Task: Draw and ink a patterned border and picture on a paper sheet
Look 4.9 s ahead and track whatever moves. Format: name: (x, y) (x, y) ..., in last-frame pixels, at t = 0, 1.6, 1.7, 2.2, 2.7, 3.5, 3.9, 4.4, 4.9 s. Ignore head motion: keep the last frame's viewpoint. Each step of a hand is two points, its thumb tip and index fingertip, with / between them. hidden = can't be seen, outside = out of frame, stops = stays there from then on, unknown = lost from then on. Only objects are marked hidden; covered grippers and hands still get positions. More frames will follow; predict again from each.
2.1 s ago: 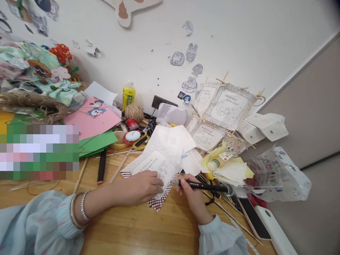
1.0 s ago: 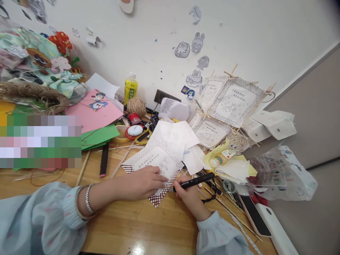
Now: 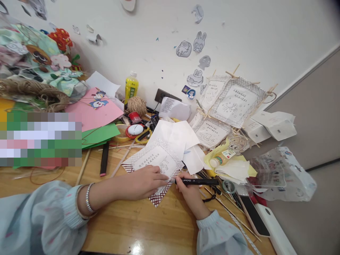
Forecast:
paper sheet with red lattice border: (155, 169) (155, 169) (155, 169) (155, 169) (153, 171) (150, 173) (149, 175) stops

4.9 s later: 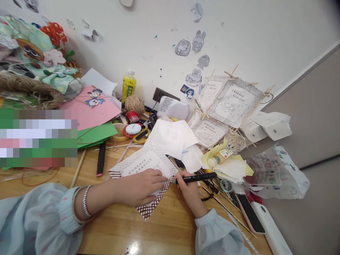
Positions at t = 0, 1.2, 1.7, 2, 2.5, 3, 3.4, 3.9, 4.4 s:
black marker pen: (196, 178) (196, 180) (196, 178) (196, 177) (196, 180) (197, 177) (198, 176) (205, 180) (194, 185)
left hand: (156, 197)/(166, 192) (159, 193)/(170, 189) (159, 194)/(169, 189) (160, 194)/(170, 189) (159, 195)/(169, 192) (159, 195)/(168, 191) (159, 195)/(168, 190) (156, 194)/(170, 193) (141, 165)/(140, 155)
right hand: (177, 175)/(177, 183) (177, 173)/(176, 175) (178, 173)/(177, 177) (180, 173)/(178, 180) (178, 172)/(177, 174) (181, 172)/(179, 178) (181, 172)/(180, 179) (186, 169)/(183, 172) (184, 168)/(181, 163)

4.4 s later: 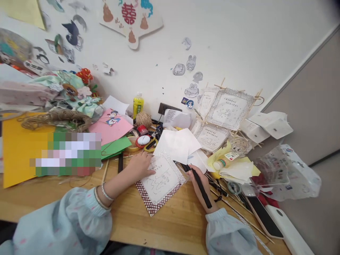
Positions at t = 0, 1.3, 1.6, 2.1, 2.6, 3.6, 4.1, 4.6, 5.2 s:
paper sheet with red lattice border: (160, 181) (160, 183) (166, 176) (169, 168) (169, 172) (168, 169) stops
black marker pen: (201, 187) (190, 192) (193, 190) (194, 188) (194, 186) (196, 182) stops
left hand: (153, 171)/(151, 162) (155, 160)/(155, 160) (154, 147)/(154, 149) (156, 168)/(158, 157) (154, 159)/(161, 151) (168, 189)/(176, 178) stops
right hand: (190, 171)/(187, 167) (182, 180)/(180, 172) (186, 175)/(187, 168) (185, 174)/(187, 167) unknown

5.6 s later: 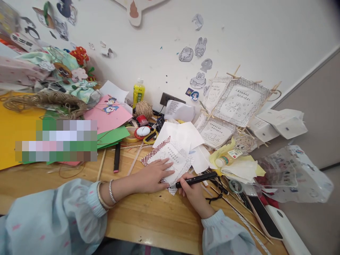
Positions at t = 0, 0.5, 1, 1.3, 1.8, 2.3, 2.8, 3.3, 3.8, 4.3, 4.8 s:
black marker pen: (197, 179) (199, 177) (197, 178) (196, 177) (199, 177) (198, 176) (199, 176) (201, 175) (200, 174) (202, 175) (204, 173)
right hand: (179, 178)/(180, 186) (181, 176)/(181, 183) (181, 178)/(181, 186) (181, 179)/(181, 186) (182, 176)/(182, 184) (183, 177)/(183, 184) (184, 175)/(183, 183) (187, 172)/(185, 180) (186, 173)/(185, 182) (187, 170)/(185, 178) (189, 170)/(187, 179)

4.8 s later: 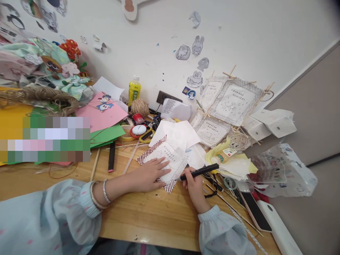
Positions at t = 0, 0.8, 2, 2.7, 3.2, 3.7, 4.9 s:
paper sheet with red lattice border: (163, 162) (163, 162) (163, 162) (163, 162) (163, 162) (156, 161) (151, 165)
black marker pen: (199, 171) (200, 172) (200, 171) (200, 171) (201, 170) (202, 180) (195, 179)
right hand: (185, 169)/(183, 177) (186, 168)/(184, 176) (186, 167)/(184, 174) (187, 165)/(185, 173) (189, 167)/(187, 177) (189, 169)/(188, 165) (178, 174)/(178, 181)

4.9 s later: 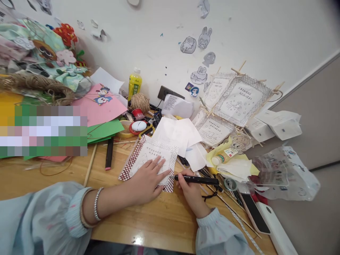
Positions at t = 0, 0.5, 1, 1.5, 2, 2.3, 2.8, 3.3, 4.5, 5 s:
right hand: (179, 174)/(178, 181) (180, 172)/(180, 178) (179, 175)/(179, 182) (181, 172)/(180, 179) (178, 177)/(178, 185) (179, 175)/(180, 184) (181, 176)/(181, 184) (178, 178)/(177, 187) (176, 182)/(176, 191) (183, 176)/(183, 185)

